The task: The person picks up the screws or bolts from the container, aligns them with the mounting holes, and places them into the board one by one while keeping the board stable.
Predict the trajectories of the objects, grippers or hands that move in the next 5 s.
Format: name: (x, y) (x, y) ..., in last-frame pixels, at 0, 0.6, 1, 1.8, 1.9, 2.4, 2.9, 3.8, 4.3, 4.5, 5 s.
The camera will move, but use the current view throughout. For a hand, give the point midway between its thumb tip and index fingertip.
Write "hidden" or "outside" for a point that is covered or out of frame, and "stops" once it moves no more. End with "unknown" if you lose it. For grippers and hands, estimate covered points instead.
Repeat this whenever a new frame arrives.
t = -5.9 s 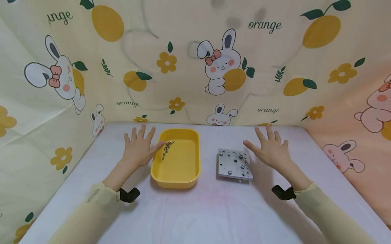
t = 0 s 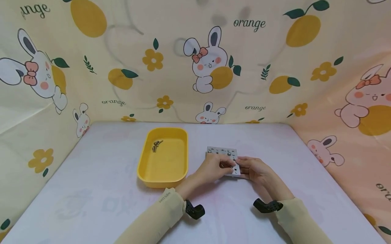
small silver screw: hidden hidden hidden hidden hidden hidden hidden (180, 166) (180, 165) (179, 164) (181, 153)
left hand: (238, 168) (239, 168) (238, 167) (176, 139) (175, 140) (177, 150) (179, 156) (184, 165) (185, 166) (184, 164) (186, 153)

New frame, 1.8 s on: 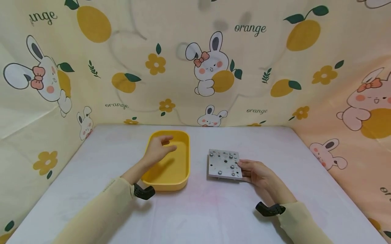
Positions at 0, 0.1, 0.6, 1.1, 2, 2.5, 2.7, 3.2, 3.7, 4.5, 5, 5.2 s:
small silver screw: hidden hidden hidden hidden (182, 169) (182, 168) (181, 167) (183, 155) (198, 144) (212, 163) stops
left hand: (178, 142) (177, 142) (178, 153) (181, 158) (186, 167) (187, 168) (186, 167) (188, 156) (202, 144) (217, 160) stops

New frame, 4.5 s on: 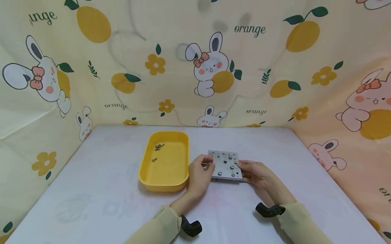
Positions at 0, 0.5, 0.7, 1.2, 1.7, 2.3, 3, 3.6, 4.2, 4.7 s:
small silver screw: (154, 160) (154, 160) (154, 160) (154, 160) (154, 160) hidden hidden hidden (184, 162) (185, 162)
left hand: (217, 161) (216, 159) (216, 159) (217, 161) (216, 165) (175, 150) (178, 157) (173, 151) (188, 162) (190, 160)

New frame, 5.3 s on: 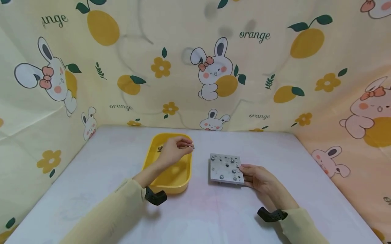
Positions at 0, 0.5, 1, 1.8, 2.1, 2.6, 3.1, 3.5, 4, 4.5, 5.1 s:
small silver screw: (192, 145) (216, 153) (236, 167) (242, 176) stops
left hand: (196, 147) (220, 152) (239, 164) (247, 173) (246, 172) (246, 172) (236, 166) (189, 144) (174, 144) (175, 146) (180, 148)

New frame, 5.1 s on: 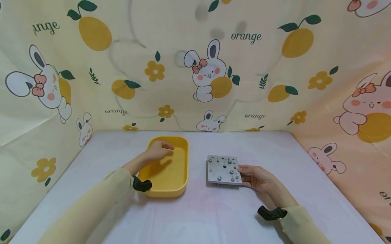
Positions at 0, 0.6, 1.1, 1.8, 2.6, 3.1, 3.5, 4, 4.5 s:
small silver screw: hidden hidden hidden (184, 153) (185, 155) (185, 157) (181, 160) (183, 161) (184, 161)
left hand: (176, 150) (175, 145) (176, 149) (186, 154) (189, 155) (189, 157) stops

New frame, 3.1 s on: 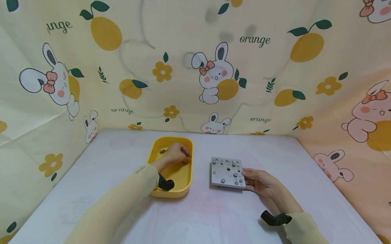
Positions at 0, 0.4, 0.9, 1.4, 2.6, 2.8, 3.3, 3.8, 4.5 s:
small silver screw: (189, 158) (185, 161) (187, 162) (188, 162) (208, 138) (220, 149) (239, 166) (241, 169) (239, 170)
left hand: (193, 159) (191, 159) (192, 160) (193, 161) (212, 140) (223, 149) (241, 164) (246, 167) (228, 155)

